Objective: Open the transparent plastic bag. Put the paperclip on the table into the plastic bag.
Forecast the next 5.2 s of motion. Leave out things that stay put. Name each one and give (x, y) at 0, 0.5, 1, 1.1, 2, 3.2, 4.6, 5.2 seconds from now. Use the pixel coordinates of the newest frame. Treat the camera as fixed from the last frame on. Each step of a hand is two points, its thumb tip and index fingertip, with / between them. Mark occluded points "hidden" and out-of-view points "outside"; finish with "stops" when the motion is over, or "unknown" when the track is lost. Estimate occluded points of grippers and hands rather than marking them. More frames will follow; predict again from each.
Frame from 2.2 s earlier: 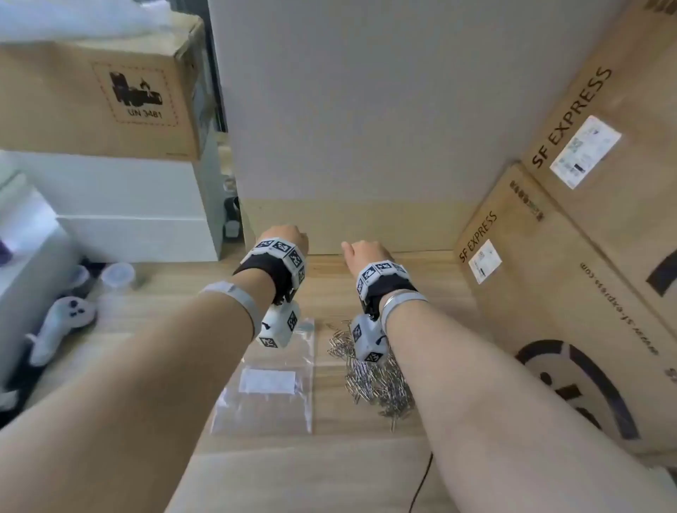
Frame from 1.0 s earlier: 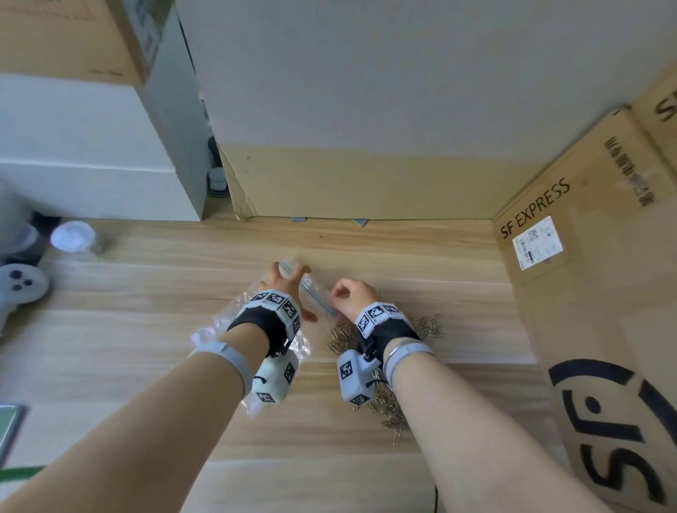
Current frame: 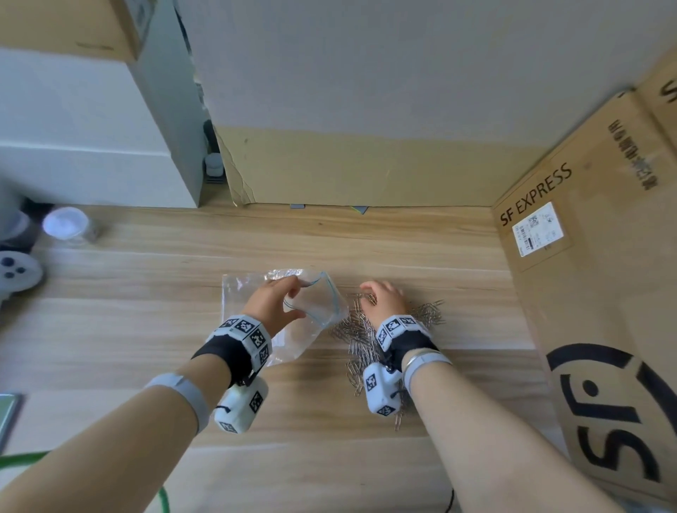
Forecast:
transparent zip plastic bag: (284, 310) (286, 315) (286, 312) (288, 312) (291, 317) (293, 320) (284, 316) (283, 318)
bunch of metal paperclips: (376, 344) (381, 354) (374, 349) (374, 348) (379, 356) (366, 346) (367, 349) (370, 360)
left hand: (302, 316)/(294, 302) (306, 320)/(307, 274) (305, 320)/(307, 287) (305, 321)/(307, 287) (310, 325)/(310, 293) (311, 328)/(309, 295) (301, 323)/(296, 292) (301, 325)/(296, 295)
right hand: (362, 297)/(359, 286) (358, 355)/(348, 318) (368, 330)/(361, 325) (372, 325)/(365, 322) (386, 313)/(387, 296) (373, 337)/(370, 323) (380, 314)/(357, 285) (353, 369)/(334, 336)

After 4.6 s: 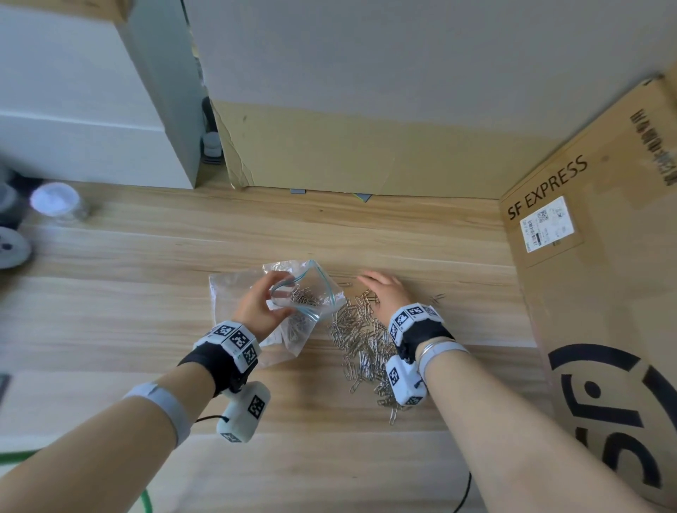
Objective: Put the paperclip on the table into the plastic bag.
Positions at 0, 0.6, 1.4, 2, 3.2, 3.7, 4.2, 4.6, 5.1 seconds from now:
transparent zip plastic bag: (280, 305) (278, 306) (277, 306) (278, 305) (300, 303) stops
bunch of metal paperclips: (365, 341) (367, 352) (344, 332) (352, 344) (369, 338) (369, 329) (362, 327) (355, 330) (356, 331)
right hand: (380, 306)/(357, 275) (350, 361)/(331, 326) (323, 287)/(315, 290) (336, 301)/(340, 305) (367, 359)/(362, 371) (395, 358)/(401, 382) (372, 319)/(379, 289) (358, 339)/(355, 312) (368, 327)/(362, 316)

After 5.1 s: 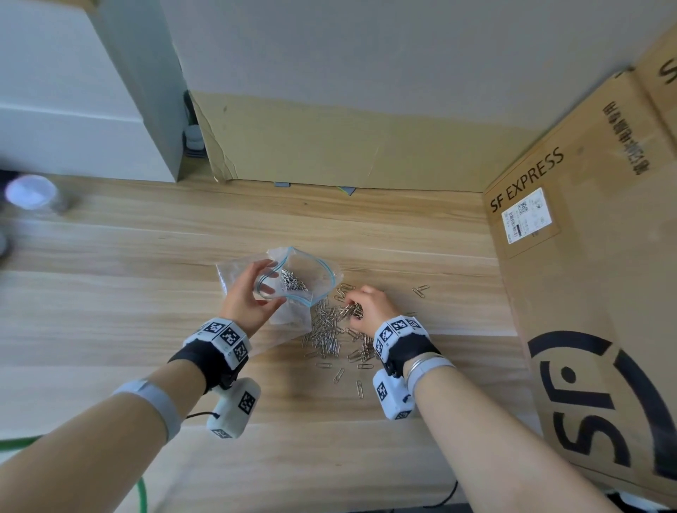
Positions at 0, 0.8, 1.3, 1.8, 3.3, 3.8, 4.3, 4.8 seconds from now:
transparent zip plastic bag: (282, 293) (276, 293) (276, 290) (267, 289) (274, 295) (274, 293) (265, 296) (274, 294)
bunch of metal paperclips: (341, 323) (302, 269) (330, 328) (330, 328) (342, 327) (351, 278) (361, 333) (361, 333)
left hand: (285, 297)/(276, 263) (293, 299)/(281, 261) (282, 296)/(273, 264) (264, 294)/(255, 266) (276, 301)/(270, 271) (280, 300)/(270, 266) stops
right hand: (351, 319)/(345, 307) (305, 270)/(291, 264) (344, 249)/(332, 247) (336, 307)/(320, 303) (356, 320)/(345, 315) (345, 282)/(338, 282) (293, 283)/(287, 275) (431, 305)/(417, 284)

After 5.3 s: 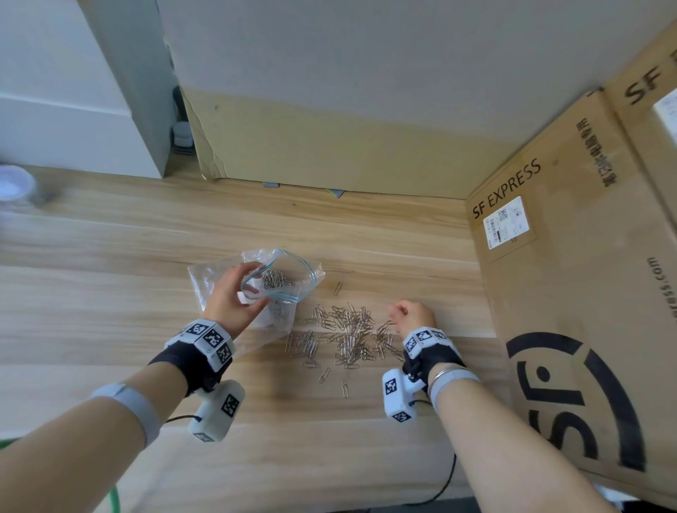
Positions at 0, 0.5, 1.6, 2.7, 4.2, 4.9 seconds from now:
bunch of metal paperclips: (349, 333) (350, 334) (346, 332) (327, 327) (323, 329) (323, 336)
right hand: (391, 309)/(388, 318) (393, 334)/(388, 341) (359, 363)/(362, 393) (329, 340)/(336, 318) (338, 299)/(334, 277) (321, 333)/(315, 328)

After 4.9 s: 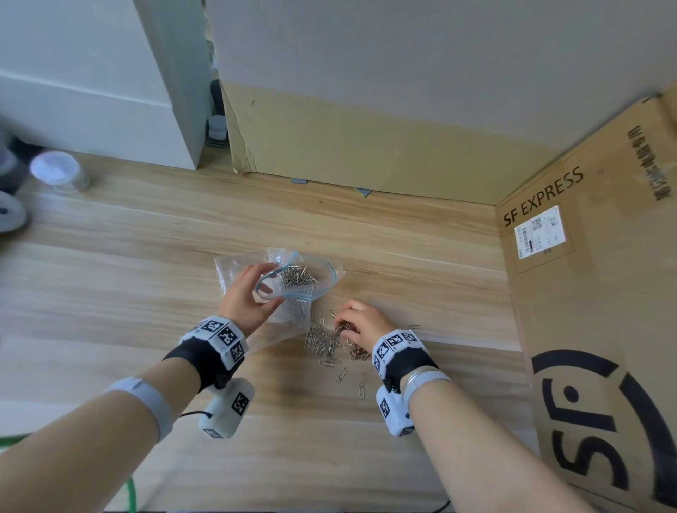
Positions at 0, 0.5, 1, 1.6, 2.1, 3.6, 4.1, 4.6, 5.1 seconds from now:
bunch of metal paperclips: (343, 336) (355, 297) (295, 274) (343, 342) (342, 340) (343, 343) (314, 271) (348, 348) (348, 348)
right hand: (341, 333)/(335, 327) (349, 298)/(340, 292) (299, 281)/(291, 275) (370, 318)/(353, 325) (366, 320)/(339, 323) (349, 336)/(338, 333) (311, 272)/(304, 269) (380, 290)/(356, 263) (365, 283)/(332, 257)

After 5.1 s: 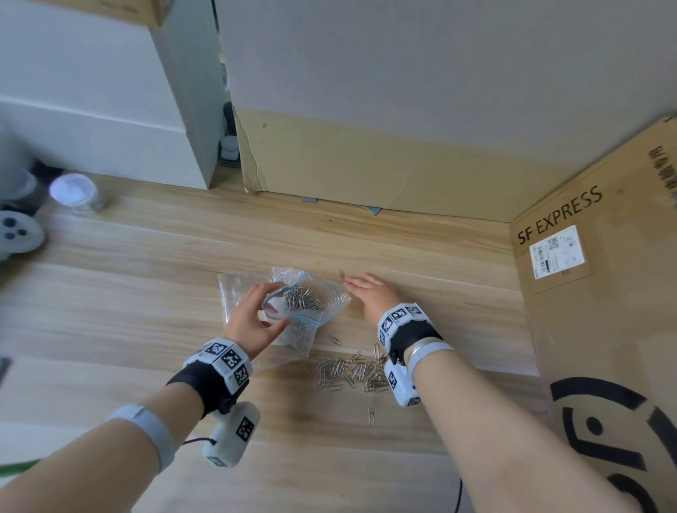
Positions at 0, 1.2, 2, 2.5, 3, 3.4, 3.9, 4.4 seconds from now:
bunch of metal paperclips: (353, 371) (353, 371) (355, 369) (348, 365) (325, 306) (345, 368) (333, 372) (334, 365)
left hand: (291, 318)/(288, 285) (275, 328)/(287, 305) (291, 327)/(296, 297) (291, 326)/(293, 294) (291, 328)/(295, 293) (287, 325)/(287, 295) stops
right hand: (375, 304)/(341, 277) (437, 370)/(428, 342) (358, 384)/(364, 345) (362, 362)/(357, 354) (320, 306)/(312, 303) (357, 307)/(353, 300) (320, 389)/(325, 341) (335, 363)/(327, 358)

